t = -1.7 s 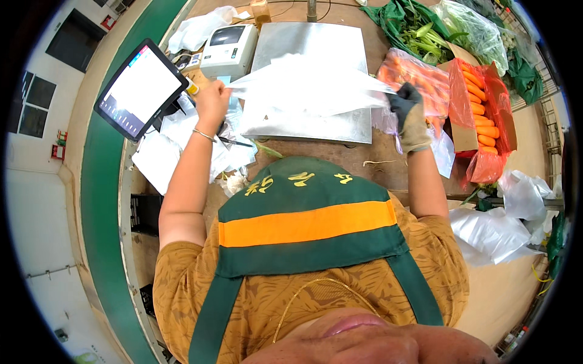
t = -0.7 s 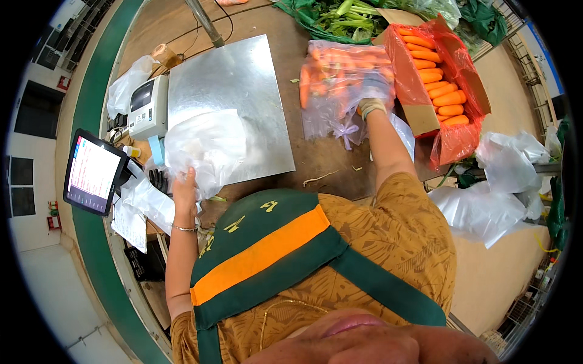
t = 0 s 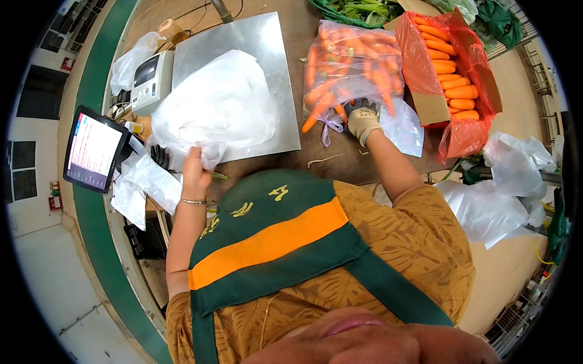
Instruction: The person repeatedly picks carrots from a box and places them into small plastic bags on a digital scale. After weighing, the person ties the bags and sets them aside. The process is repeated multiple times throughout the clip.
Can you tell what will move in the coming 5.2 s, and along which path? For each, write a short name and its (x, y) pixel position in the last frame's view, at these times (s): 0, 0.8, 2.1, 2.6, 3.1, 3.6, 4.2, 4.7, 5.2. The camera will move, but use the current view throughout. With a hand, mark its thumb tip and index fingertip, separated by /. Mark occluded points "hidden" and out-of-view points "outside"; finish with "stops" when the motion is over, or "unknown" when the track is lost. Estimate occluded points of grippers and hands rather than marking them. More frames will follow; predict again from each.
small white plastic bag: (217, 109) (241, 119) (227, 113) (212, 115) (214, 112) (213, 107) (202, 122) (215, 116) (215, 116)
handful of three carrots: hidden (345, 100) (208, 129) (212, 117) (212, 117) (212, 117) (207, 135) (208, 129) (208, 129)
single carrot: (312, 118) (312, 118) (312, 118) (312, 118) (312, 118) (323, 135) (205, 103) (211, 110) (211, 110)
left hand: (197, 141)/(202, 136) (199, 143)/(197, 139) (174, 114)/(179, 123) (160, 143)/(164, 136) (170, 143)/(171, 120) (173, 144)/(175, 122) (156, 141)/(163, 118) (175, 155)/(152, 127) (189, 182)/(144, 156)
right hand: (350, 111)/(352, 99) (345, 106)/(351, 107) (223, 126)/(193, 117) (299, 109)/(300, 110) (340, 104)/(338, 95) (349, 136)/(348, 123) (233, 103)/(237, 84) (277, 155)/(270, 144) (243, 156)/(227, 139)

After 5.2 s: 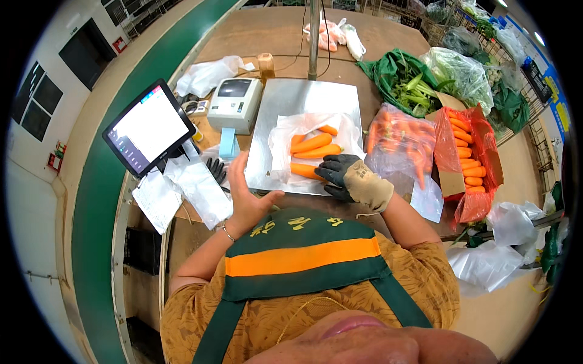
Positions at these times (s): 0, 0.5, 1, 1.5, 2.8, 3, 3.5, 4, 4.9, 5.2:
small white plastic bag: (314, 147) (313, 140) (315, 167) (327, 182) (284, 112) (295, 154) (319, 183) (304, 176) (325, 181) (393, 164)
handful of three carrots: (312, 157) (314, 144) (315, 175) (334, 205) (291, 111) (305, 159) (329, 191) (312, 182) (332, 186) (394, 170)
left hand: (284, 192)/(246, 154) (254, 127)/(258, 135) (311, 117)/(311, 112) (310, 174)/(324, 175) (280, 105)/(278, 109) (295, 131)/(292, 133) (317, 170)/(315, 170) (295, 156)/(301, 154) (311, 178)/(320, 171) (277, 198)/(277, 189)
right hand: (329, 187)/(320, 170) (388, 158)/(376, 146) (304, 131)/(295, 89) (367, 112)/(353, 83) (289, 170)/(284, 156) (325, 131)/(321, 112) (330, 151)/(321, 134) (316, 171)/(314, 164) (360, 172)/(353, 176) (396, 104)/(393, 113)

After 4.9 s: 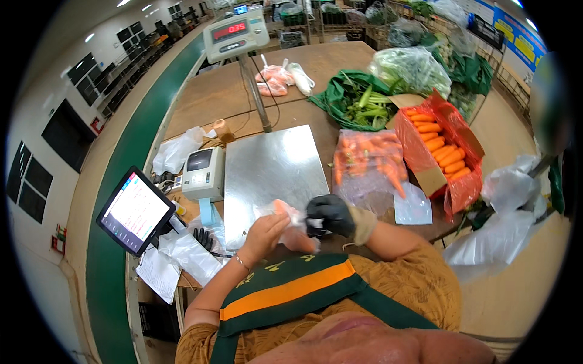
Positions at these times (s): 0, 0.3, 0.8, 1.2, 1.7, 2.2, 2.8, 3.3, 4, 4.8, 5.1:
small white plastic bag: (294, 227) (359, 190) (284, 77) (270, 85) (270, 85) (270, 85) (270, 85) (270, 85) hidden hidden hidden
small white plastic bag: (194, 258) (194, 258) (194, 258) (185, 248) (191, 236) (229, 253) (232, 249) (251, 234) (270, 215) (282, 172) (279, 176)
handful of three carrots: (295, 233) (358, 196) hidden hidden hidden hidden hidden hidden hidden hidden hidden
left hand: (280, 230)/(285, 221) (258, 254)/(255, 246) (237, 260)/(235, 256) (209, 257)/(188, 262) (201, 251)/(202, 247) (228, 251)/(228, 248) (236, 242)/(234, 234) (235, 219)/(235, 217) (238, 181)/(241, 177) (264, 211)/(270, 218) (261, 218)/(266, 227)
right hand: (314, 214)/(311, 219) (340, 132)/(340, 141) (292, 74)/(290, 74) (323, 183)/(320, 185) (290, 197)/(284, 188) (294, 182)/(292, 202) (282, 204)/(282, 203) (317, 184)/(312, 182) (335, 173)/(338, 165) (378, 151)/(379, 145) (382, 143)/(383, 135)

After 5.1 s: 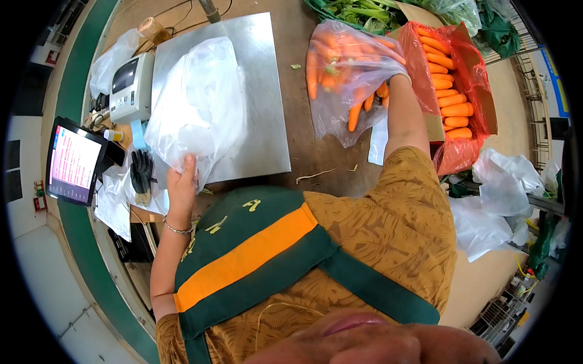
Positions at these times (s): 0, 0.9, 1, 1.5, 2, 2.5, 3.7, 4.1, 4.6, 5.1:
small white plastic bag: (198, 109) (203, 128) (203, 126) (188, 128) (193, 139) (189, 137) (174, 139) (181, 146) (179, 146) (187, 145)
purple plastic sack of carrots: (353, 77) (340, 84) stops
pair of carrots: hidden (360, 119) (360, 119) (355, 157) (193, 129) (178, 130) stops
single carrot: (354, 116) (354, 116) (354, 116) (354, 116) (354, 116) (331, 155) (164, 135) (182, 167) stops
single carrot: hidden hidden hidden (391, 162) (380, 150) (380, 150) (168, 128) (171, 156) stops
left hand: (190, 155)/(197, 166) (186, 170)/(195, 170) (181, 162)/(190, 163) (162, 162)/(166, 158) (189, 177)/(197, 187) (150, 175)/(156, 172) (132, 169)/(131, 142) (144, 189)/(144, 166) (169, 195)/(162, 192) (162, 194)/(161, 202)
right hand: (373, 54)/(377, 43) (350, 130)/(364, 106) (350, 125)/(363, 104) (379, 162)/(363, 131) (207, 101)/(208, 88) (349, 165)/(341, 149) (194, 140)/(179, 116) (252, 123)/(256, 117) (348, 96)/(353, 97) (363, 105)/(370, 108)

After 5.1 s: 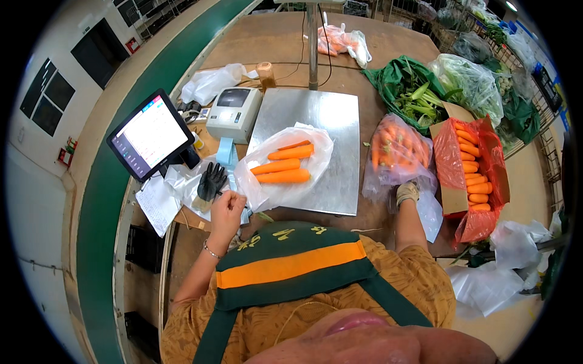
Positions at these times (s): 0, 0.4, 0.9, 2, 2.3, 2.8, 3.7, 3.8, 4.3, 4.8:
small white plastic bag: (284, 167) (284, 159) (278, 140) (308, 178) (303, 200) (301, 137) (300, 185) (296, 197) (288, 188) (293, 203)
left hand: (246, 197)/(239, 205) (279, 189)/(279, 191) (177, 115)/(178, 128) (311, 225)/(322, 221) (274, 241)/(290, 234) (282, 107)/(279, 111) (295, 182)/(298, 176) (296, 190)/(298, 184) (285, 166)/(284, 163) (298, 194)/(291, 185)
right hand: (403, 183)/(408, 186) (298, 179)/(286, 170) (363, 151)/(347, 131) (331, 139)/(308, 114) (363, 180)/(343, 159) (284, 160)/(281, 142) (305, 173)/(292, 153) (303, 180)/(294, 165) (293, 181)/(291, 167) (305, 190)/(311, 197)

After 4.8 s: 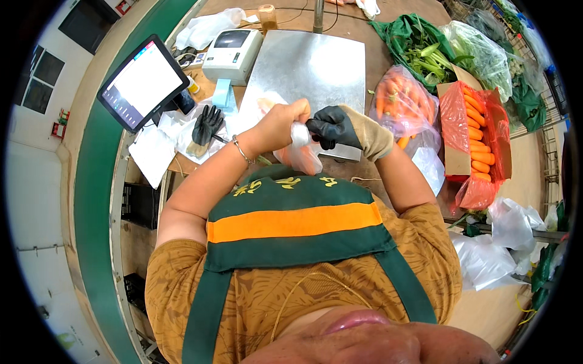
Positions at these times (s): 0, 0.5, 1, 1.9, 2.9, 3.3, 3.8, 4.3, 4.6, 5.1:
small white plastic bag: (296, 146) (379, 149) (388, 9) outside stops
small white plastic bag: hidden hidden hidden hidden (233, 187) (214, 211) (158, 221) (218, 143) (234, 134) (276, 120)
left hand: (304, 132)/(297, 121) (289, 139)/(292, 136) (243, 152)/(242, 149) (210, 143)/(206, 141) (234, 193)/(232, 189) (220, 204)/(214, 209) (147, 209)/(150, 214) (244, 155)/(241, 155) (258, 156)/(253, 154) (171, 127)/(168, 131)
right hand: (312, 127)/(317, 136) (423, 81)/(412, 94) outside (394, 112)/(384, 112) (325, 135)/(320, 139) (327, 138)/(323, 142) (317, 133)/(312, 132) (246, 138)/(251, 148) (259, 144)/(264, 146) (318, 99)/(324, 92)

